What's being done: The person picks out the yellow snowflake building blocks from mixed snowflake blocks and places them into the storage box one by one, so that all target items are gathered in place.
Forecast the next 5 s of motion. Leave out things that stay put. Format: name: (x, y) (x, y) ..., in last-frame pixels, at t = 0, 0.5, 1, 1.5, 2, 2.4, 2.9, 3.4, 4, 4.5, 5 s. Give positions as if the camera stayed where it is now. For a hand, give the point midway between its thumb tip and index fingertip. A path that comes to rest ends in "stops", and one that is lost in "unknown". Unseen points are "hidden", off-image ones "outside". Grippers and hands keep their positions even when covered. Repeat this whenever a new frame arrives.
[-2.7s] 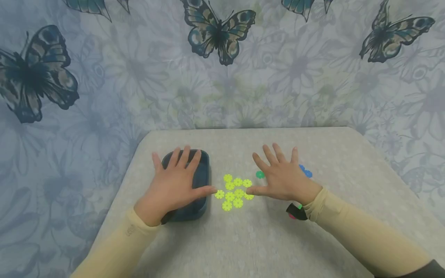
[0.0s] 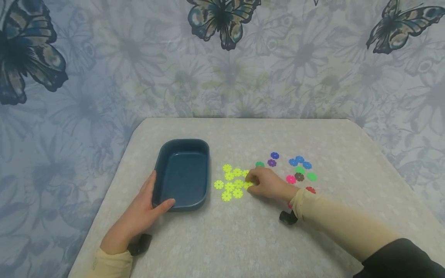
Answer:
yellow snowflake block: (248, 185) (248, 185) (248, 185) (248, 185) (250, 186) (250, 188) (249, 189) (249, 190) (250, 189) (249, 172) (244, 157)
right hand: (241, 186) (241, 187) (242, 187) (243, 188) (244, 188) (242, 190) (241, 191) (242, 191) (242, 191) (242, 174) (235, 158)

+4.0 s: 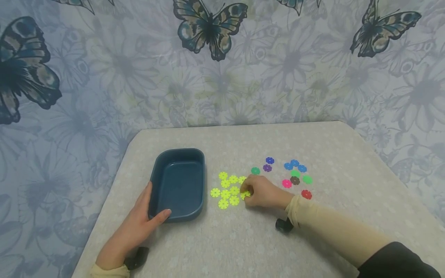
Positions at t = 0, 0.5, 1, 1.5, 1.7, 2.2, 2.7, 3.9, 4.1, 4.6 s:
yellow snowflake block: (245, 195) (243, 178) (237, 163) (174, 152) (163, 159) (165, 172) hidden (172, 176) stops
right hand: (238, 197) (237, 180) (229, 164) (167, 153) (156, 158) (159, 171) (163, 175) (156, 170) (152, 165) (166, 149)

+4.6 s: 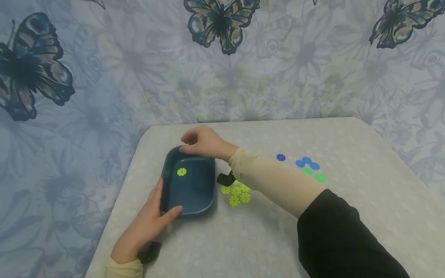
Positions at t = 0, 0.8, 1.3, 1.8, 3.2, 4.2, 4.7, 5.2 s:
yellow snowflake block: (254, 177) (254, 177) (254, 177) (255, 176) (249, 140) (210, 144) (175, 162) (172, 170)
right hand: (176, 145) (238, 161) (246, 174) (246, 177) (242, 142) (204, 145) (168, 161) (166, 170)

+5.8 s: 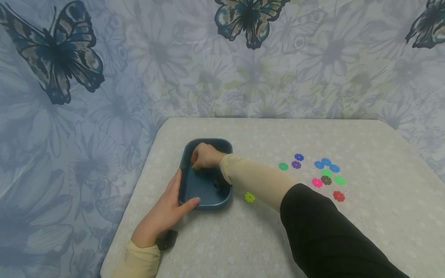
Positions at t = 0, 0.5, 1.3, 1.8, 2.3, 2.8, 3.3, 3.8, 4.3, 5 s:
yellow snowflake block: (193, 168) (193, 174) (196, 176) stops
right hand: (188, 166) (187, 174) (187, 166) (232, 153) (258, 170) stops

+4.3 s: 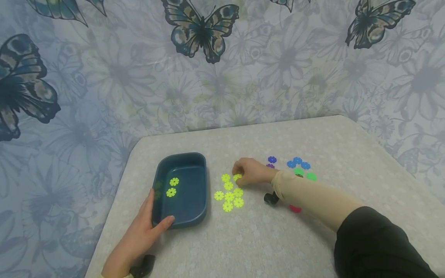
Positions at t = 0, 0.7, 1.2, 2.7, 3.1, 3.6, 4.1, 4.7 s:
yellow snowflake block: (237, 177) (238, 178) (238, 178) (229, 156) (221, 159) (182, 150) (158, 168) (167, 176)
right hand: (230, 179) (232, 180) (232, 180) (224, 157) (216, 159) (179, 151) (153, 168) (163, 176)

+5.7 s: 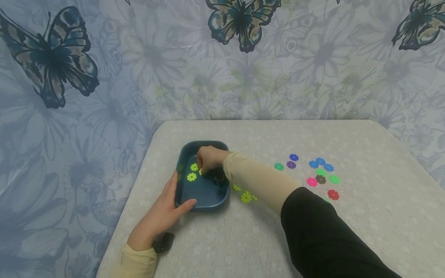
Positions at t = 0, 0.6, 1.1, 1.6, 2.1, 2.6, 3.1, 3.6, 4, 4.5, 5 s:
yellow snowflake block: (254, 198) (254, 198) (254, 198) (254, 198) (254, 198) (257, 196) (256, 197) (258, 197) (259, 199) (260, 196) (262, 185)
right hand: (195, 171) (195, 171) (193, 144) (242, 158) (254, 187) (252, 197) (251, 198) (252, 198) (254, 198) (255, 196) (260, 185)

